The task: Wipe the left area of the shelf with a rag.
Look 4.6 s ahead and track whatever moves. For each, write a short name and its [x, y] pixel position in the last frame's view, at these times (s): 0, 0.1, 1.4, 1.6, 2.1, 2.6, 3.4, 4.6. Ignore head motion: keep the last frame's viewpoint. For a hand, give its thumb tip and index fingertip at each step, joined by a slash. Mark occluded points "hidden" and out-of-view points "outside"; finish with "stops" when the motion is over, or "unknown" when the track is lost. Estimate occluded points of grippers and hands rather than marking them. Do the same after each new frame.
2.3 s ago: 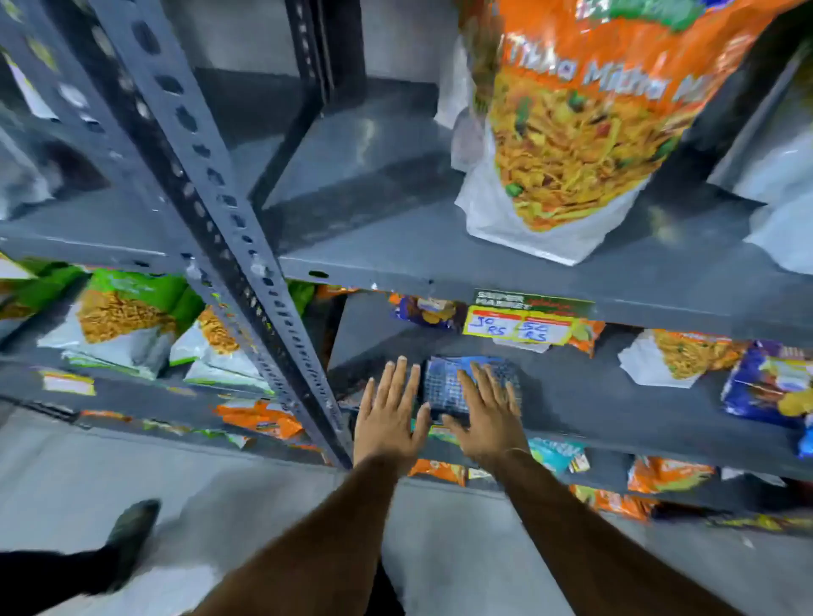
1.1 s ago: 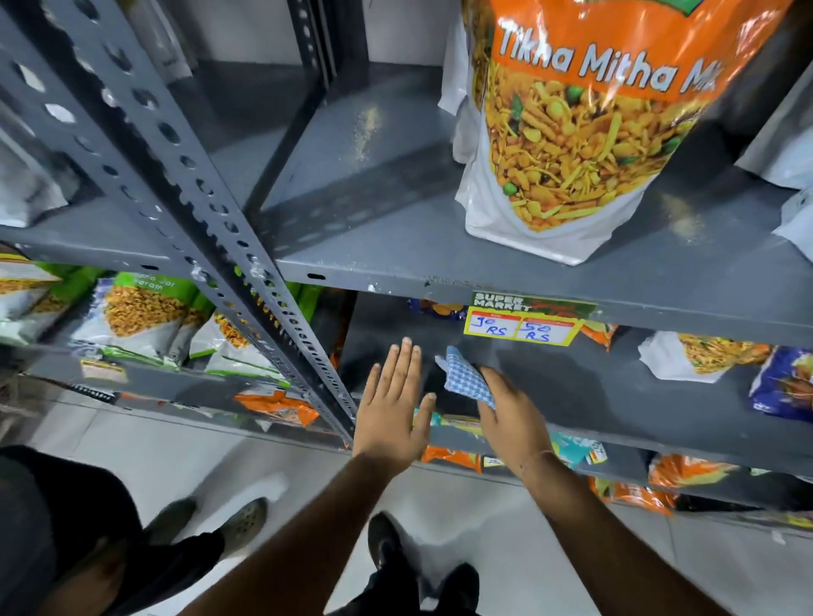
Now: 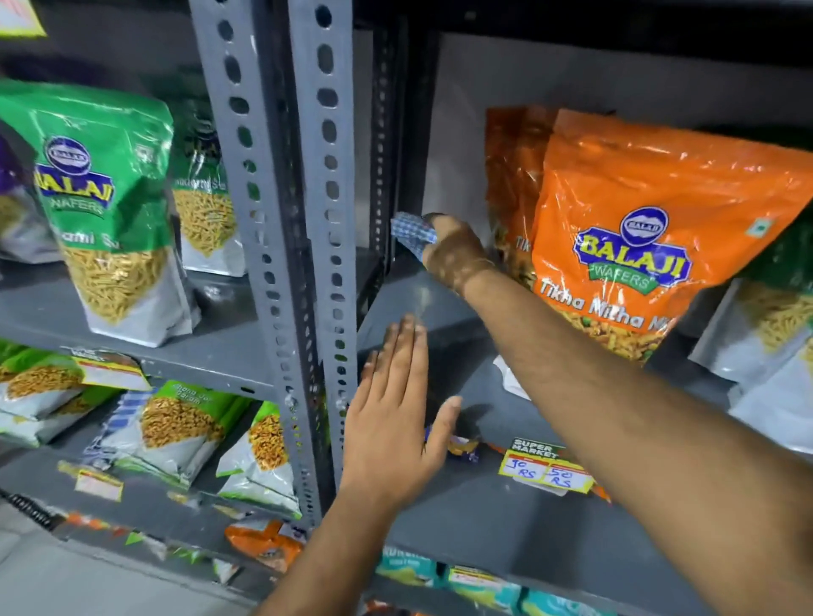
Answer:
blue checkered rag: [413, 232] [411, 229] [402, 286] [414, 329] [400, 309] [451, 406] [466, 426] [699, 424]
left hand: [452, 396]/[419, 332] [447, 395]/[417, 332] [403, 394]/[376, 335] [402, 401]/[375, 335] [394, 400]/[370, 337] [388, 403]/[371, 337] [390, 396]/[375, 333] [552, 453]/[552, 382]
right hand: [427, 251]/[417, 233] [425, 248]/[413, 224] [391, 299]/[388, 278] [405, 350]/[381, 316] [396, 325]/[383, 301] [456, 424]/[413, 416] [505, 426]/[440, 393] [740, 443]/[718, 395]

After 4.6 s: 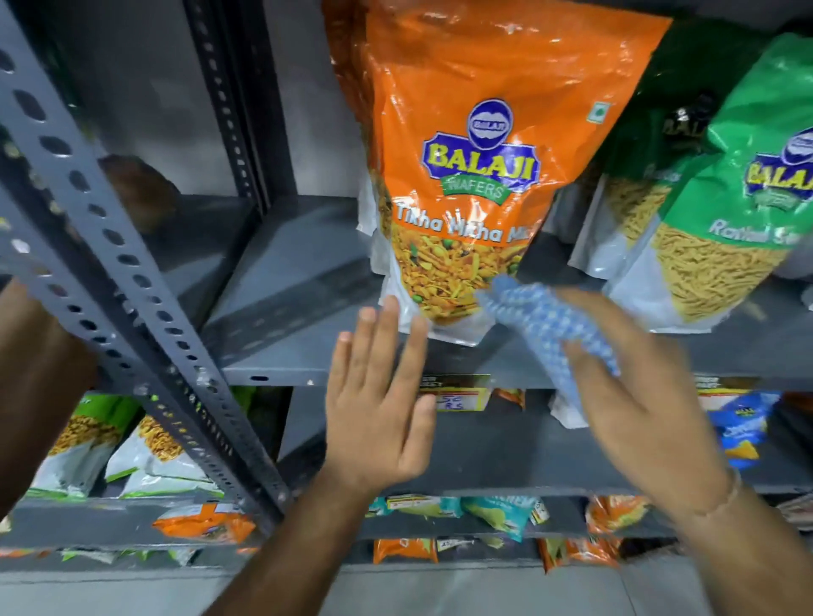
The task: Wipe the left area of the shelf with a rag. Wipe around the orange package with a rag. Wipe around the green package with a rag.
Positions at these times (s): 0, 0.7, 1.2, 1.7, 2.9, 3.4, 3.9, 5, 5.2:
blue checkered rag: [549, 328] hidden hidden hidden [543, 323] [533, 310] [556, 284] [571, 446] [712, 385]
left hand: [425, 384]/[411, 313] [371, 330]/[359, 267] [370, 329]/[363, 288] [372, 333]/[365, 295] [377, 335]/[368, 297] [372, 337]/[365, 301] [373, 335]/[365, 301] [371, 332]/[358, 292] [459, 327]/[427, 256]
right hand: [582, 339]/[559, 296] [526, 199]/[515, 184] unknown

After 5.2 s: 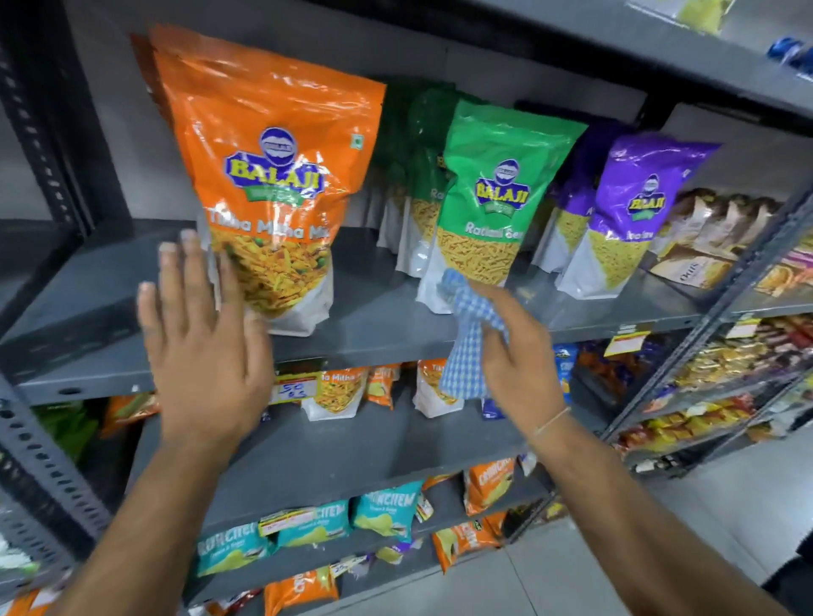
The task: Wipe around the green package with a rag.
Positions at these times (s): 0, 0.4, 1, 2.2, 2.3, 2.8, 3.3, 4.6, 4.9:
blue checkered rag: [467, 333] [586, 290] [527, 189] [525, 281] [513, 256] [565, 325] [547, 321] [617, 336] [688, 299]
left hand: [270, 308]/[239, 251] [505, 325]/[489, 279] [440, 316]/[415, 278] [435, 321]/[414, 286] [436, 321]/[414, 287] [431, 321]/[414, 285] [432, 320]/[414, 285] [499, 313]/[486, 259] [613, 318]/[587, 278]
right hand: [498, 327]/[477, 283] [597, 266]/[584, 258] [527, 207]/[516, 191] [540, 284]/[518, 276] [529, 265]/[510, 262] [574, 331]/[552, 319] [570, 342]/[527, 327] [636, 331]/[601, 317] [691, 291]/[675, 275]

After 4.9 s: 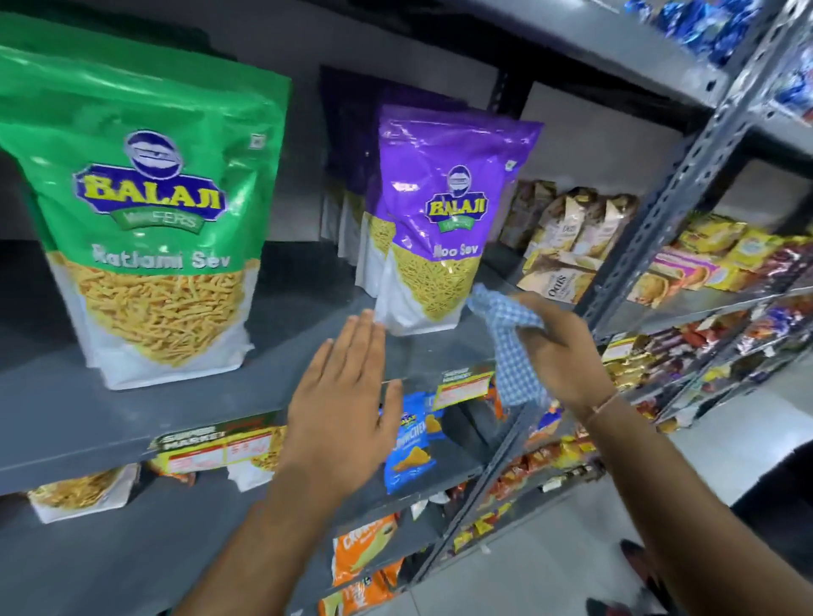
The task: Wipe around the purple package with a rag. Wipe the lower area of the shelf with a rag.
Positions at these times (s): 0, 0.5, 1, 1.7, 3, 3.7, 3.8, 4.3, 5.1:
blue checkered rag: [511, 340] [485, 209] [453, 272] [464, 269] [509, 363] [524, 318] [488, 311] [479, 344] [347, 495]
left hand: [395, 380]/[377, 315] [398, 347]/[356, 311] [390, 346]/[356, 312] [389, 347]/[357, 316] [388, 346]/[360, 311] [389, 347]/[360, 313] [387, 346]/[360, 313] [384, 347]/[357, 313] [238, 525]/[229, 444]
right hand: [517, 327]/[492, 308] [495, 229]/[478, 208] [467, 273]/[444, 271] [484, 276]/[461, 269] [545, 370]/[500, 336] [544, 325]/[511, 291] [521, 331]/[486, 301] [492, 372]/[454, 337] [346, 509]/[299, 480]

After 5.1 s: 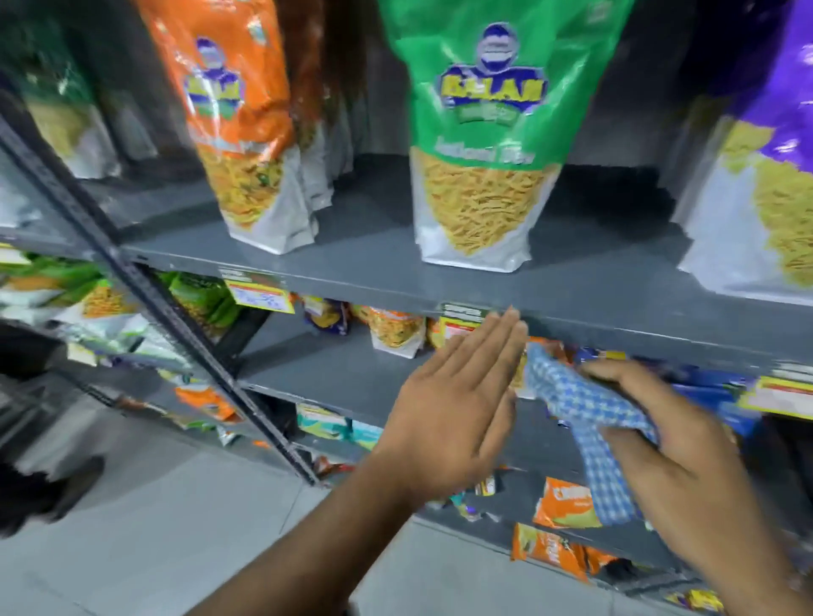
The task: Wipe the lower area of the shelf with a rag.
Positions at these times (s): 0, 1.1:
blue checkered rag: [591, 419] [344, 364]
left hand: [484, 392]/[495, 328] [289, 378]/[295, 353]
right hand: [584, 433]/[547, 380] [319, 376]/[335, 350]

